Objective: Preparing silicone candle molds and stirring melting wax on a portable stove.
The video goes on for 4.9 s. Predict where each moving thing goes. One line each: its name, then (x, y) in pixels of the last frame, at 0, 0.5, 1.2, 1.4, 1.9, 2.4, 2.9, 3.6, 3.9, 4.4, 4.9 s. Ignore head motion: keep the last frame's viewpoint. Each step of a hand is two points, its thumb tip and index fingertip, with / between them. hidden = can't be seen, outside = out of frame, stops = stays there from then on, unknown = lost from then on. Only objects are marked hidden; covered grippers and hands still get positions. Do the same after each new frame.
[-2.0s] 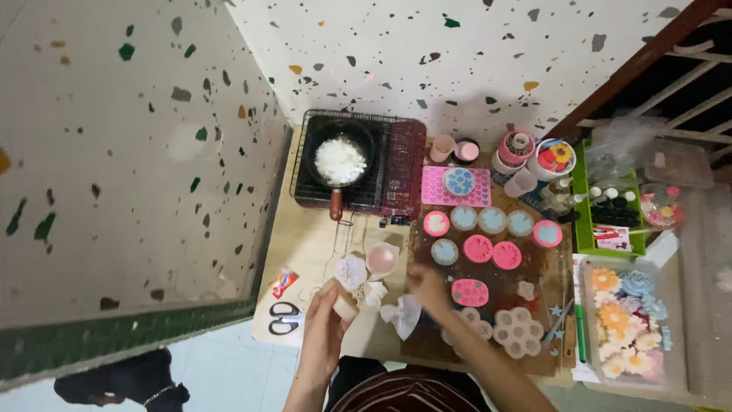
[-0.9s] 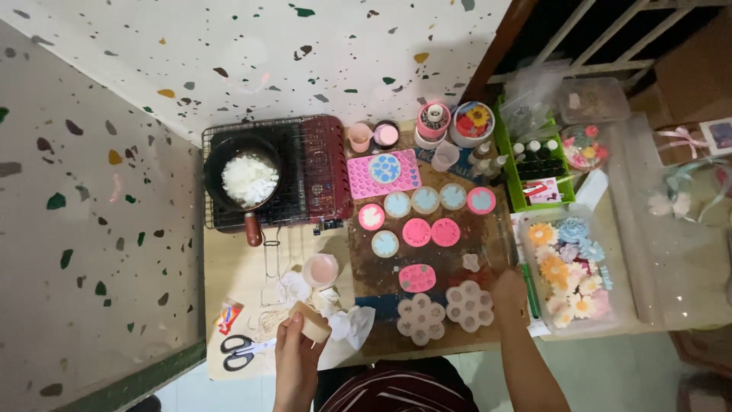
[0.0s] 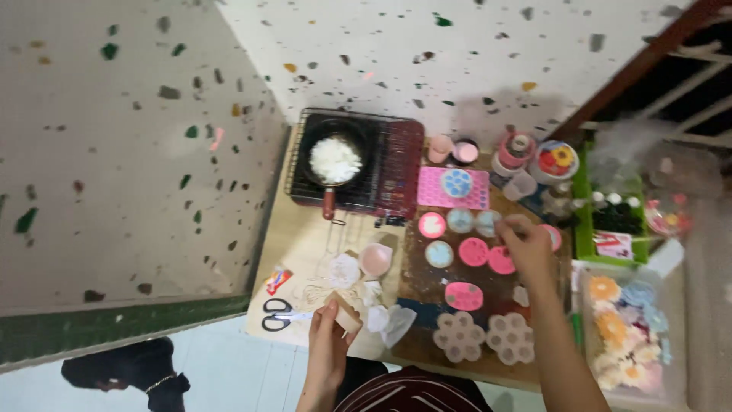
round beige silicone mold: (344, 314) (298, 293) (300, 258) (299, 259) (294, 254) (292, 255) stops
small metal spoon: hidden (309, 153) (336, 142) (345, 152) (323, 143) (332, 147) (333, 141) (326, 141) (314, 133) (314, 146) (313, 143)
left hand: (331, 305)/(337, 301) (282, 286)/(291, 283) (285, 252)/(293, 254) (283, 251)/(293, 250) (277, 247)/(288, 244) (275, 247)/(286, 247) (278, 248)/(288, 249) (271, 244)/(284, 245) stops
right hand: (500, 225)/(498, 230) (326, 156)/(323, 155) (349, 150)/(349, 150) (362, 146)/(362, 150) (337, 151)/(334, 149) (348, 147)/(346, 146) (349, 148)/(347, 145) (343, 144)/(343, 145) (339, 159)/(324, 148) (329, 153)/(327, 152) (330, 153)/(326, 148)

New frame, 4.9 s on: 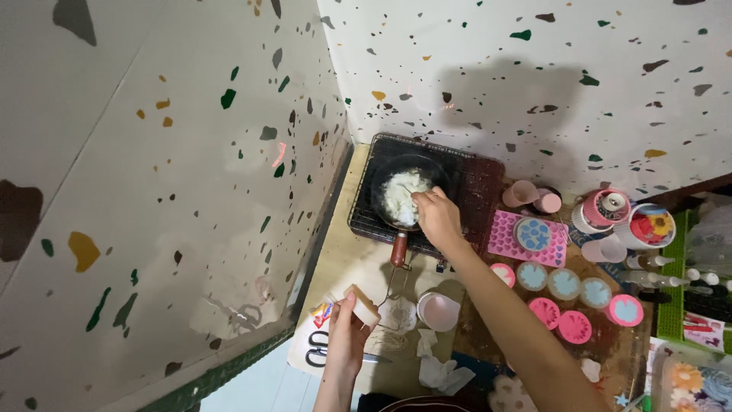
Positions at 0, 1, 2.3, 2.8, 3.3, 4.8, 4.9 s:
small metal spoon: (407, 191) (425, 198) (437, 187) (422, 194) (401, 206) (413, 192) (420, 186)
right hand: (419, 201)/(414, 195) (433, 189)/(430, 187) (450, 196)/(449, 190) (440, 195)/(433, 194) (418, 224)/(406, 208) (427, 202)/(419, 194) (432, 196)/(426, 187)

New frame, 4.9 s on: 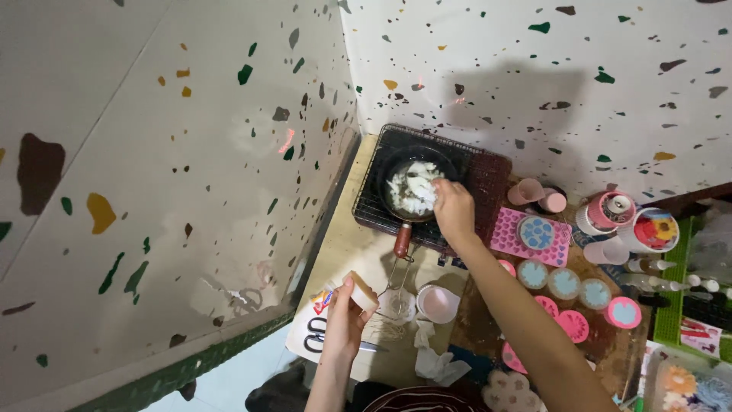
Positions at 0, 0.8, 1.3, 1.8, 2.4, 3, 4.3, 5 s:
small metal spoon: (428, 181) (430, 181) (424, 179) (432, 175) (419, 196) (425, 196) (418, 197) (430, 190)
right hand: (440, 191)/(434, 182) (444, 197)/(436, 185) (441, 194)/(433, 179) (450, 200)/(444, 186) (430, 210)/(423, 201) (434, 197)/(437, 198) (426, 206)/(427, 203) (433, 205)/(431, 200)

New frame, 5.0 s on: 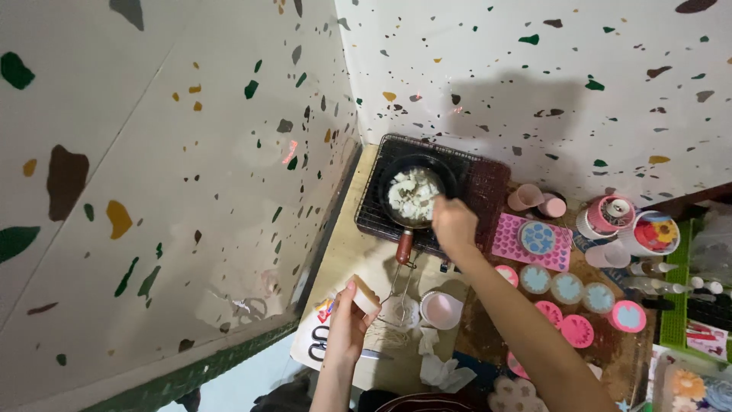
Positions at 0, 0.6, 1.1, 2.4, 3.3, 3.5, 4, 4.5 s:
round beige silicone mold: (364, 295) (364, 295) (368, 298) (550, 401) outside outside outside outside
small metal spoon: (431, 197) (421, 213) (450, 223) hidden outside stops
white wax flower: hidden hidden hidden (550, 406) outside outside outside outside
left hand: (348, 285)/(358, 283) (348, 284)/(359, 283) (351, 286)/(360, 282) outside/(570, 390) outside outside outside outside
right hand: (435, 212)/(433, 207) (425, 218)/(427, 223) (457, 232)/(455, 222) outside/(563, 410) outside outside outside outside

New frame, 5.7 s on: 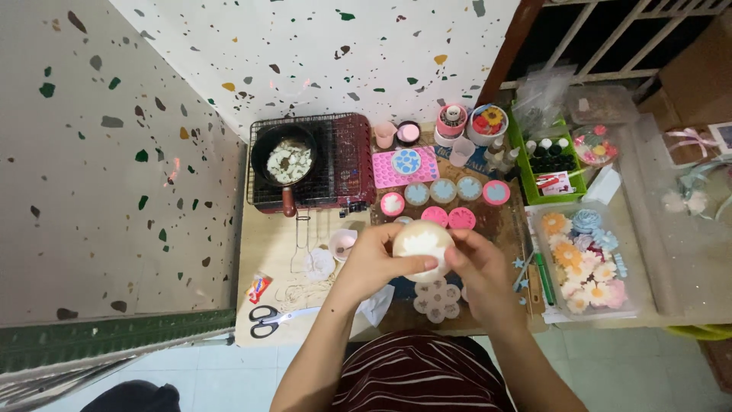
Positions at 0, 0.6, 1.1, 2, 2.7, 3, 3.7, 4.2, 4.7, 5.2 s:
round beige silicone mold: (423, 251) (425, 246) (431, 246) (433, 245) (422, 245) (435, 257) (428, 247) (453, 247) (458, 247) (493, 228)
white wax flower: (422, 251) (425, 248) (431, 247) (467, 238) (544, 251) (547, 251) (644, 297) (598, 291) stops
left hand: (431, 265)/(429, 246) (420, 252)/(425, 242) (408, 233)/(422, 235) (411, 228)/(426, 231) (401, 236)/(409, 239) (417, 246)/(424, 247) (410, 239)/(412, 240) (431, 240)/(437, 238) (437, 250)/(439, 244) (368, 266)/(377, 275)
right hand: (452, 249)/(441, 237) (457, 233)/(430, 230) (422, 273)/(435, 224) (444, 260)/(464, 215) (566, 258)/(542, 243) (574, 262)/(553, 245) (661, 306)/(650, 307) (609, 288)/(610, 289) (470, 250)/(472, 244) (492, 209)/(505, 202)

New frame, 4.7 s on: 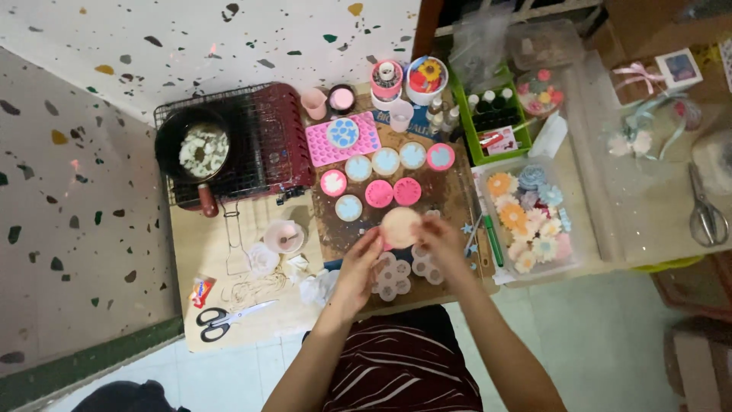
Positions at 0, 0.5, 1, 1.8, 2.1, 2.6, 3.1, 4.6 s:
round beige silicone mold: (401, 228) (440, 195) (429, 196) stops
round pink mold with blue wax: (440, 157) (440, 157) (437, 156) (328, 278) (322, 282) (318, 273) (330, 299) (323, 269)
left hand: (377, 239)/(380, 230) (308, 267)/(319, 274) (327, 265)/(338, 262) (329, 269)/(339, 250) (317, 275)/(338, 258) (321, 267)/(329, 250) (328, 306)/(344, 284) (320, 250)/(327, 238)
right hand: (415, 228)/(417, 220) (436, 175)/(449, 166) (421, 166)/(440, 158) (357, 265)/(359, 265) (361, 268)/(358, 269) (353, 289)/(351, 264) (366, 286)/(365, 286) (347, 276)/(350, 253)

